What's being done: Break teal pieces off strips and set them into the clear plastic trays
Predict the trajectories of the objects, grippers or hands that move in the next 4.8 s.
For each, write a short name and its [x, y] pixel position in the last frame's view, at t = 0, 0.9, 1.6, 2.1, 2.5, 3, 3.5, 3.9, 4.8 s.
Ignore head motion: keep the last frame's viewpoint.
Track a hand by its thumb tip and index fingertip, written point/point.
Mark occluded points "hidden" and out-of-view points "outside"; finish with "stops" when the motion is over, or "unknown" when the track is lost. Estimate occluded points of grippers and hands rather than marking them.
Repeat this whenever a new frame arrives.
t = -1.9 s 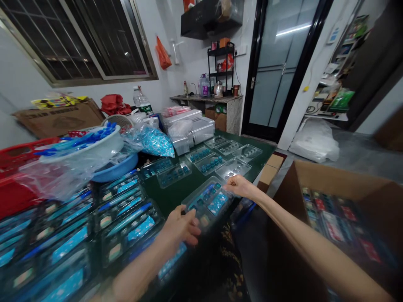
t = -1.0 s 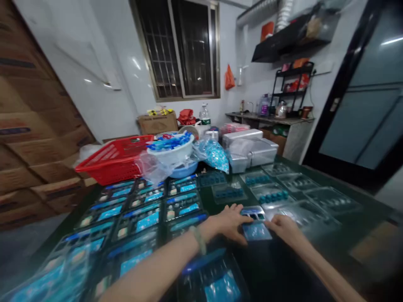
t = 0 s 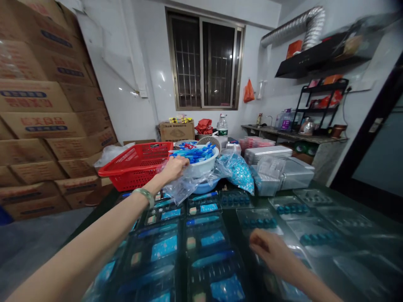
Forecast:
clear tray with blue stationery: [216, 280] [216, 280] [216, 280] [216, 280] [216, 280] outside outside outside [290, 255]
clear lid with teal pieces: [258, 221] [250, 216] outside outside outside outside outside outside [288, 251]
left hand: [184, 166]/[187, 166] [236, 227]/[242, 218] outside outside outside outside outside outside [286, 282]/[289, 230]
right hand: [253, 239]/[253, 244] [279, 219]/[274, 220] outside outside outside outside outside outside outside

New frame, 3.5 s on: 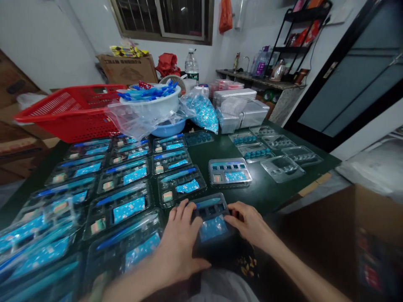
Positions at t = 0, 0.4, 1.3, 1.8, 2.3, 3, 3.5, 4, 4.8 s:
clear tray with blue stationery: [205, 222] [212, 234] [229, 165] [228, 162] stops
clear tray with blue stationery: [181, 185] [181, 185] [181, 185] [181, 185] [177, 188] [207, 215] [212, 218] stops
clear tray with blue stationery: [171, 162] [171, 162] [171, 162] [171, 162] [171, 162] [171, 161] [176, 164] [181, 176] [182, 179]
clear lid with teal pieces: [205, 218] [214, 230] [229, 163] stops
left hand: [206, 264]/[202, 222] [200, 259]/[215, 216] [224, 177]/[232, 150] [122, 92]/[124, 92] [138, 92]/[137, 88] [174, 167]/[176, 168] [182, 171]/[181, 173] [176, 172]/[181, 171] [173, 158]/[174, 139]
right hand: [227, 216]/[226, 212] [240, 220]/[235, 214] [257, 204]/[254, 196] unknown

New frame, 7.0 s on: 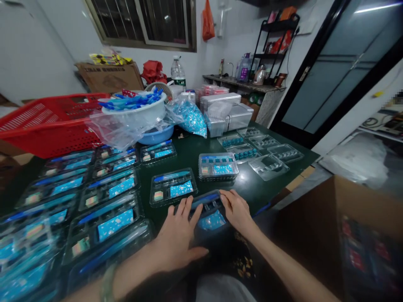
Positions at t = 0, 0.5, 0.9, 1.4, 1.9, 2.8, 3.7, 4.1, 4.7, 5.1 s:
clear tray with blue stationery: [205, 216] [216, 185] [219, 163] stops
clear tray with blue stationery: [173, 186] [173, 186] [173, 186] [174, 190] [186, 202] hidden [180, 213] [180, 213] [183, 201] [186, 198]
clear lid with teal pieces: [205, 212] [216, 181] [219, 160] stops
clear lid with teal pieces: [243, 154] [243, 154] [243, 154] [243, 154] [240, 151] [246, 148] [187, 195] [185, 201] [186, 197] [188, 194]
left hand: [207, 247]/[202, 204] [209, 201]/[212, 167] [216, 175]/[221, 151] [168, 215]/[176, 177] [179, 218]/[187, 189] unknown
right hand: [225, 195]/[220, 190] [254, 194]/[250, 187] [249, 200]/[246, 194] [206, 197]/[199, 193] [246, 155]/[243, 155] [257, 149]/[252, 150] [214, 200]/[213, 179] [205, 188]/[204, 179] [202, 185]/[203, 176] [202, 182]/[202, 174]

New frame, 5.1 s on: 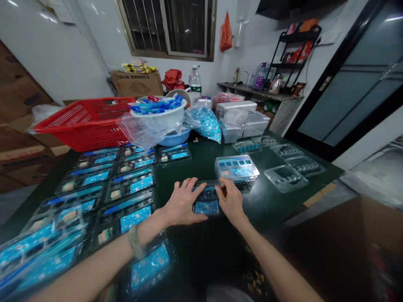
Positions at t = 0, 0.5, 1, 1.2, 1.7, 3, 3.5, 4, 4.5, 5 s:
clear tray with blue stationery: [203, 200] [201, 203] [226, 164] [240, 161] [234, 168] stops
clear tray with blue stationery: [174, 154] [174, 154] [174, 154] [174, 154] [174, 154] [181, 161] [186, 191] [182, 195] stops
clear lid with teal pieces: [203, 197] [201, 199] [225, 162] [239, 159] [234, 165] stops
clear lid with teal pieces: [246, 147] [246, 147] [246, 147] [246, 147] [246, 147] [261, 140] [242, 146] [223, 160] [182, 186] [176, 192]
left hand: [206, 219]/[207, 184] [203, 224]/[207, 187] [224, 181]/[222, 152] [242, 174]/[237, 148] [221, 157]/[216, 143] [183, 169]/[182, 160] [193, 179]/[193, 177] [190, 168]/[192, 170] [166, 204]/[180, 197] [155, 202]/[163, 193]
right hand: [219, 187]/[219, 179] [217, 193]/[215, 186] [252, 200]/[248, 191] [250, 200]/[245, 193] [271, 182]/[268, 177] [268, 149]/[267, 150] [261, 161]/[258, 162] [241, 175]/[238, 177] [205, 207]/[197, 203] [204, 192]/[200, 183]

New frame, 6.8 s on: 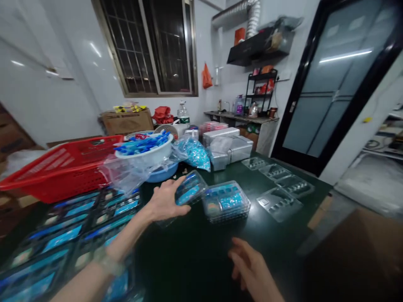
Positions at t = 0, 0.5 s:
clear tray with blue stationery: [183, 195] [227, 192]
clear lid with teal pieces: [183, 191] [226, 190]
left hand: [187, 206]/[184, 176] [236, 215]/[227, 179]
right hand: [232, 251]/[231, 239] [253, 211]/[259, 204]

